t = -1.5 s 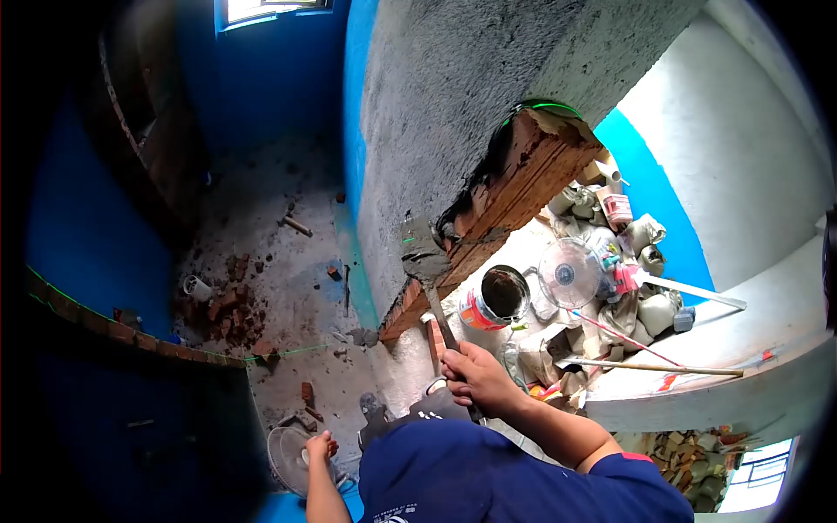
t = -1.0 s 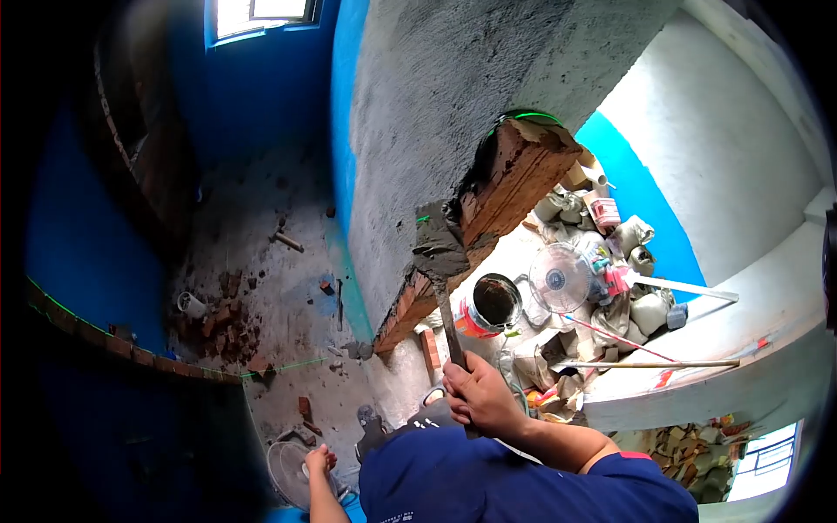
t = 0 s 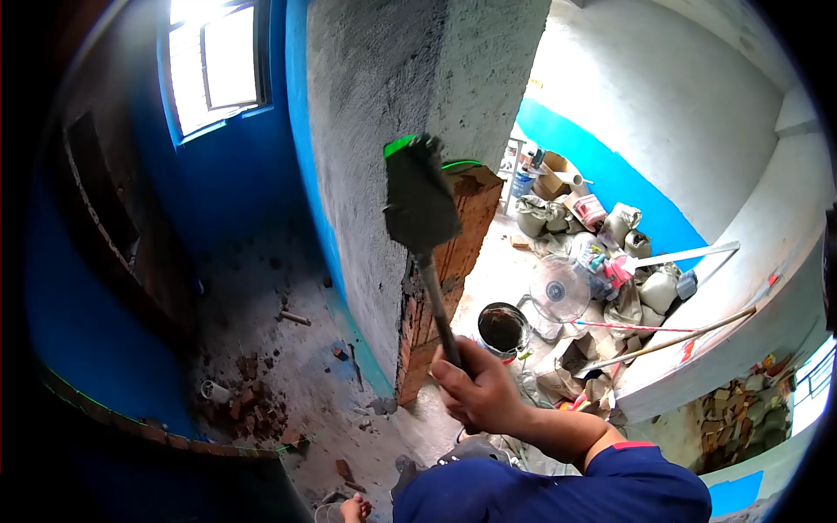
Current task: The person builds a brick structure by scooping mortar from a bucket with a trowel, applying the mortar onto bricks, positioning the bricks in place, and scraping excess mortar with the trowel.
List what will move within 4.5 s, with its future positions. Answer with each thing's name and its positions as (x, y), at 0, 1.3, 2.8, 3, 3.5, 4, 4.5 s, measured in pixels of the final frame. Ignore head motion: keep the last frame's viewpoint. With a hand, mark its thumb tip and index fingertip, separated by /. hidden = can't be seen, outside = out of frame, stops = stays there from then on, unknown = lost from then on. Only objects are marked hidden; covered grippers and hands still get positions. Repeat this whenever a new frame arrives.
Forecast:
all-metal brick trowel: (426, 255) (490, 313) (468, 368) (477, 343) (412, 308) (419, 281) (553, 250)
left hand: (358, 492)/(361, 497) (449, 232)/(406, 172) (440, 235)/(388, 205) (396, 221)/(400, 213) (421, 248)/(403, 215) (426, 253)/(398, 219) (433, 257)/(399, 215)
right hand: (438, 363)/(441, 370) (521, 357)/(522, 364) (499, 422)/(493, 419) (521, 426)/(502, 416) (452, 378)/(432, 381) (447, 349)/(424, 351) (578, 349)/(543, 357)

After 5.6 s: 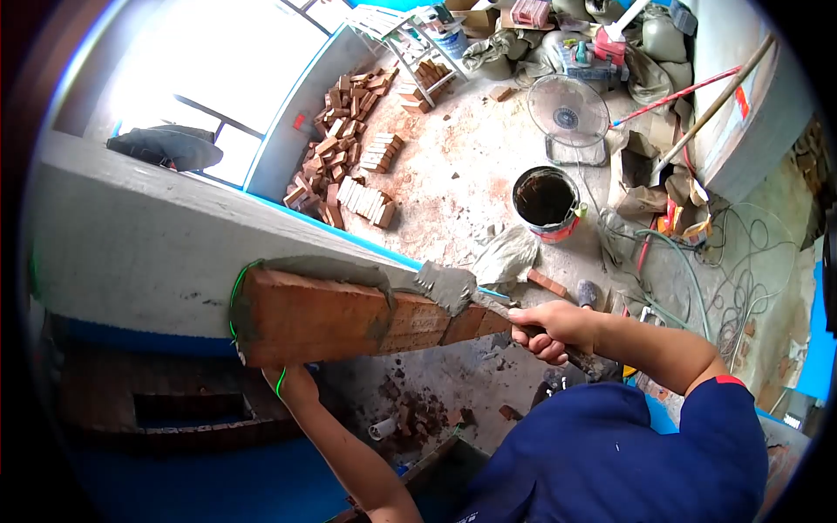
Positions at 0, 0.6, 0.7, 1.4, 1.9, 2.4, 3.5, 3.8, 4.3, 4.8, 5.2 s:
all-metal brick trowel: (477, 298) (461, 302) (458, 301) (447, 293) (439, 294) (420, 289) (375, 307) (418, 321) (359, 303) (601, 304) (620, 241)
left hand: (290, 345)/(273, 326) (370, 394)/(370, 391) (393, 405)/(398, 406) (442, 422)/(451, 427) (453, 422)/(462, 428) (457, 413)/(465, 418) (317, 348)/(279, 336) (318, 347)/(279, 333) (320, 341)/(276, 325) (333, 364)/(338, 355) (513, 395)/(511, 396)
right hand: (512, 311)/(525, 338) (483, 302)/(502, 330) (482, 303)/(503, 329) (475, 299)/(498, 331) (469, 298)/(496, 336) (453, 303)/(485, 345) (417, 380)/(416, 360) (462, 388)/(458, 365) (396, 362)/(386, 335) (604, 317)/(608, 311) (627, 259)/(635, 263)

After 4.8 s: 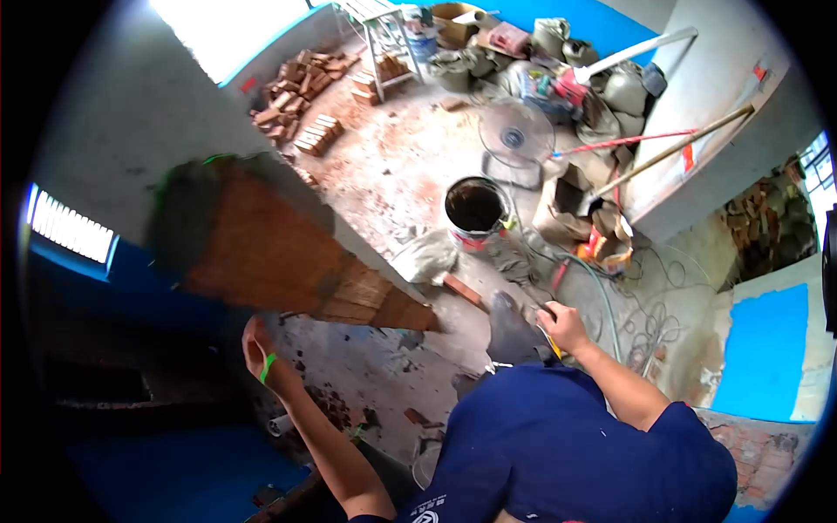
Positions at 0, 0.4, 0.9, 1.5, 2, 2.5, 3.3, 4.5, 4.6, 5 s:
all-metal brick trowel: (536, 302) (554, 252) (501, 195) (479, 260) (464, 259) stops
green-handled trowel: (502, 225) (502, 225) (502, 225) (502, 225) (502, 225) (482, 207) (490, 197) (480, 213) (485, 209) (500, 183)
red brick: (463, 290) (463, 290) (463, 290) (463, 290) (459, 295) (478, 297) (469, 282) (461, 260) (454, 248) (454, 224)
left hand: (257, 330)/(260, 322) (431, 391)/(429, 392) (488, 287)/(489, 292) (473, 292)/(470, 301) (465, 293)/(453, 298) (482, 296)/(471, 300) (473, 281)/(462, 287) (452, 262)/(456, 255) (446, 249)/(455, 240) (435, 224)/(454, 214)
right hand: (540, 312)/(543, 309) (560, 267)/(566, 272) (520, 200)/(526, 203) (492, 266)/(489, 262) (480, 261)/(477, 259) (492, 208)/(493, 206) (487, 215)/(488, 215) (491, 205)/(489, 202) (496, 203)/(494, 199) (516, 191)/(517, 188)

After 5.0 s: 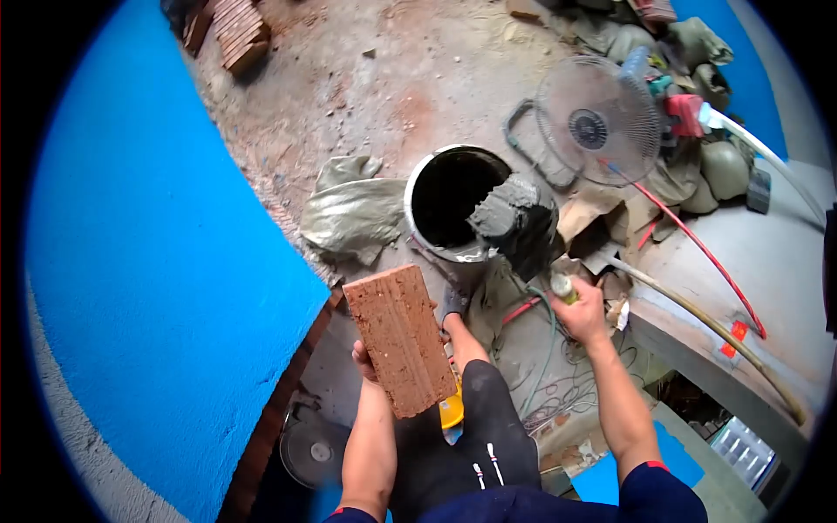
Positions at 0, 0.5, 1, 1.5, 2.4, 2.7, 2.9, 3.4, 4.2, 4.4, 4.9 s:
green-handled trowel: (534, 242) (585, 329) (611, 391) (593, 258) (714, 374) (757, 332) hidden hidden hidden hidden hidden
red brick: (399, 340) (496, 400) outside outside outside outside hidden outside hidden hidden hidden
left hand: (356, 343)/(414, 293) (402, 364)/(477, 354) outside/(679, 500) outside/(535, 452) outside/(727, 486) unknown
right hand: (550, 297)/(556, 287) (581, 396)/(607, 389) (600, 463)/(624, 459) (581, 334)/(607, 313) (722, 438)/(703, 441) (779, 413)/(757, 407) unknown

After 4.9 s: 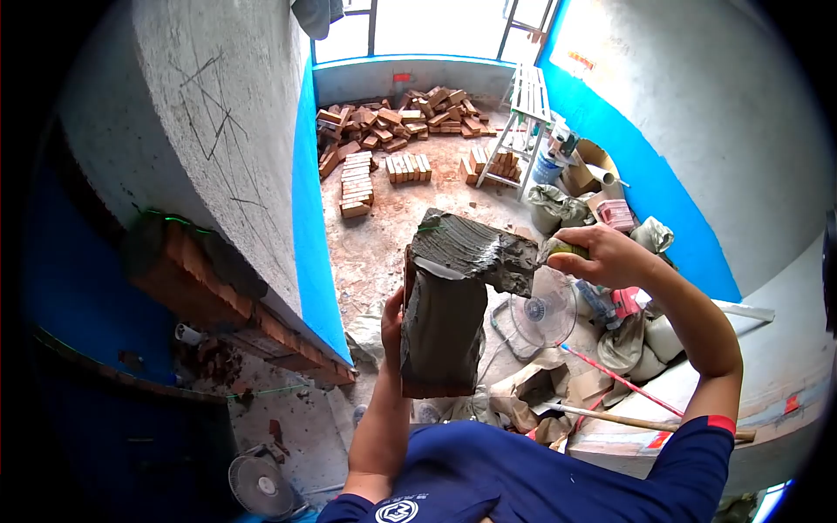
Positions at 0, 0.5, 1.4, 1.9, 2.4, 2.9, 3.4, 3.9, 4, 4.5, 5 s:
green-handled trowel: (497, 255) (493, 262) (499, 332) (517, 368) (521, 299) (538, 278) (522, 286) (523, 239) (519, 252) (530, 289) (526, 297)
red brick: (442, 320) (448, 315) (442, 293) (443, 285) (453, 306) (452, 314) (459, 323) (456, 322) (452, 324) (452, 310) (465, 316)
left hand: (407, 292)/(435, 276) (405, 289)/(425, 278) (411, 272)/(425, 263) (403, 264)/(440, 250) (418, 277)/(451, 268) (418, 284)/(453, 275) (419, 294)/(453, 287) (424, 292)/(459, 284) (421, 294)/(454, 286) (420, 287)/(451, 275) (434, 281)/(468, 275)
right hand: (552, 264)/(566, 260) (547, 264)/(566, 272) (561, 343)/(560, 363) (574, 393)/(571, 402) (557, 338)/(563, 325) (574, 319)/(584, 299) (569, 288)/(578, 303) (564, 261)/(571, 258) (567, 275)/(572, 270) (564, 316)/(566, 313) (579, 290)/(596, 310)

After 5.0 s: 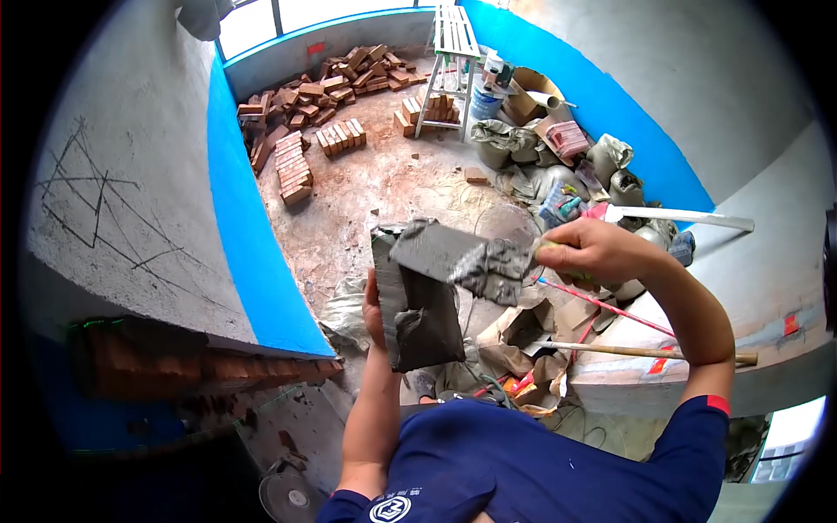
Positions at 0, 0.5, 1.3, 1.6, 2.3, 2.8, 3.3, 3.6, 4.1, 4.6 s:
all-metal brick trowel: hidden hidden hidden hidden (397, 335) (397, 356) (398, 351) (417, 357) (419, 346) (419, 332)
green-handled trowel: (481, 264) (484, 263) (469, 234) (456, 292) (442, 331) (445, 336) (445, 336) (445, 336) (445, 336) hidden
red brick: (417, 301) (409, 305) (397, 327) (389, 346) (385, 379) (372, 410) (366, 391) (357, 412) (282, 500) hidden
left hand: (373, 270)/(409, 254) (367, 279)/(400, 260) (371, 314)/(401, 289) (355, 330)/(390, 309) (360, 366)/(390, 362) (359, 393)/(381, 405) (344, 382)/(377, 385) (328, 406)/(370, 399) outside/(262, 466) unknown
right hand: (541, 257)/(567, 274) (545, 303)/(536, 264) (501, 245)/(512, 241) (463, 294)/(472, 303) (450, 339)/(447, 332) (402, 372)/(407, 370) (402, 363)/(409, 363) (430, 369)/(437, 372) (442, 353)/(444, 352) (452, 352)/(458, 351)

